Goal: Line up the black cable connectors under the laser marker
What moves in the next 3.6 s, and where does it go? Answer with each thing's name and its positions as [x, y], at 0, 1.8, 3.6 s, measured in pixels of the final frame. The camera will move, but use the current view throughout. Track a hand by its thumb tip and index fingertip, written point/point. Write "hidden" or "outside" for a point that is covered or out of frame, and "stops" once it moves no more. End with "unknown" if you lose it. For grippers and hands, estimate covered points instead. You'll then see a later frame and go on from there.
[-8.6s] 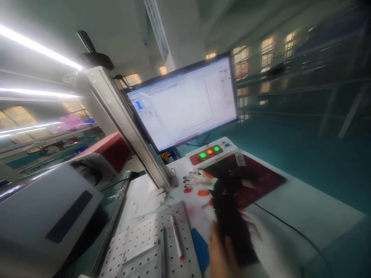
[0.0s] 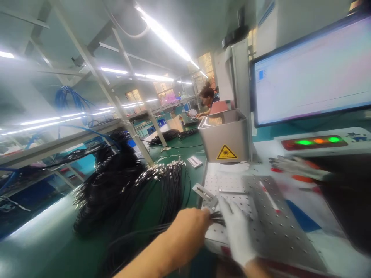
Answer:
small bunch of black cables with metal connectors: [213, 219] [230, 223] [230, 213]
slotted metal jig strip: [211, 202] [231, 206] [229, 203]
left hand: [198, 237]/[203, 237] [231, 230]/[233, 234] [227, 221]/[225, 227]
right hand: [225, 212]/[216, 200] [266, 239]/[248, 228] [268, 233]/[246, 223]

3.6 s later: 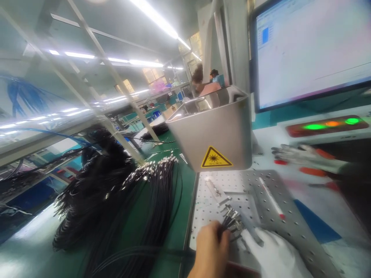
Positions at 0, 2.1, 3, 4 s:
left hand: [224, 233]/[221, 242] [224, 229]/[220, 235] [221, 225]/[219, 227] [222, 226]/[221, 229]
right hand: [274, 248]/[246, 233] [259, 238]/[238, 227] [257, 236]/[238, 225] [250, 232]/[232, 219]

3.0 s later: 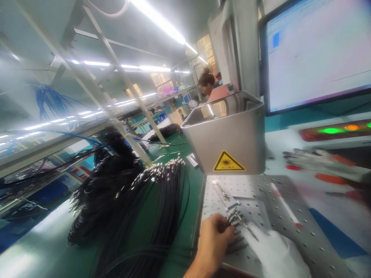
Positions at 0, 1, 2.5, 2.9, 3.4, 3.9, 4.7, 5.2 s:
small bunch of black cables with metal connectors: [232, 222] [233, 222] [231, 223] [233, 223] [234, 231] [235, 229] [235, 225] [236, 229]
left hand: [230, 229]/[227, 232] [231, 231]/[229, 234] [227, 223]/[228, 230] [228, 221]/[226, 227] [228, 222]/[230, 228] [229, 223]/[230, 228] stops
right hand: [268, 244]/[247, 230] [260, 239]/[241, 225] [264, 236]/[239, 223] [259, 235]/[239, 225] [260, 234]/[240, 226] [262, 239]/[239, 225] [258, 229]/[239, 220] [269, 232]/[241, 220]

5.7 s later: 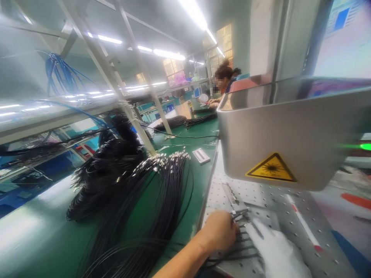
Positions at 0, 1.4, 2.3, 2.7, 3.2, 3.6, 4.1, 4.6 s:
slotted metal jig strip: [240, 212] [241, 214] [242, 216] [240, 218] [239, 213] [242, 218] [240, 214] [243, 219]
right hand: [263, 240]/[244, 226] [250, 224]/[250, 219] [254, 233]/[245, 223] [252, 234]/[244, 224] [248, 219]/[248, 216] [248, 222]/[248, 217] stops

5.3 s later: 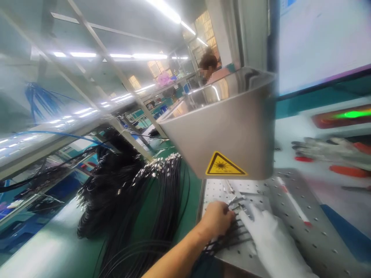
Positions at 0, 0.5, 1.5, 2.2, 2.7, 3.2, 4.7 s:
small bunch of black cables with metal connectors: [233, 227] [231, 226] [236, 225] [235, 224] [231, 227] [242, 226] [233, 230]
slotted metal jig strip: [239, 206] [238, 206] [239, 206] [238, 209] [244, 212] stops
left hand: [232, 214]/[233, 223] [221, 206]/[222, 206] [225, 212]/[232, 216] [226, 204]/[231, 201] [226, 172]/[229, 170] [238, 227]/[240, 230] [228, 192]/[235, 195]
right hand: [247, 216]/[244, 212] [250, 216]/[243, 211] [250, 214]/[241, 212] [282, 236]/[253, 217] unknown

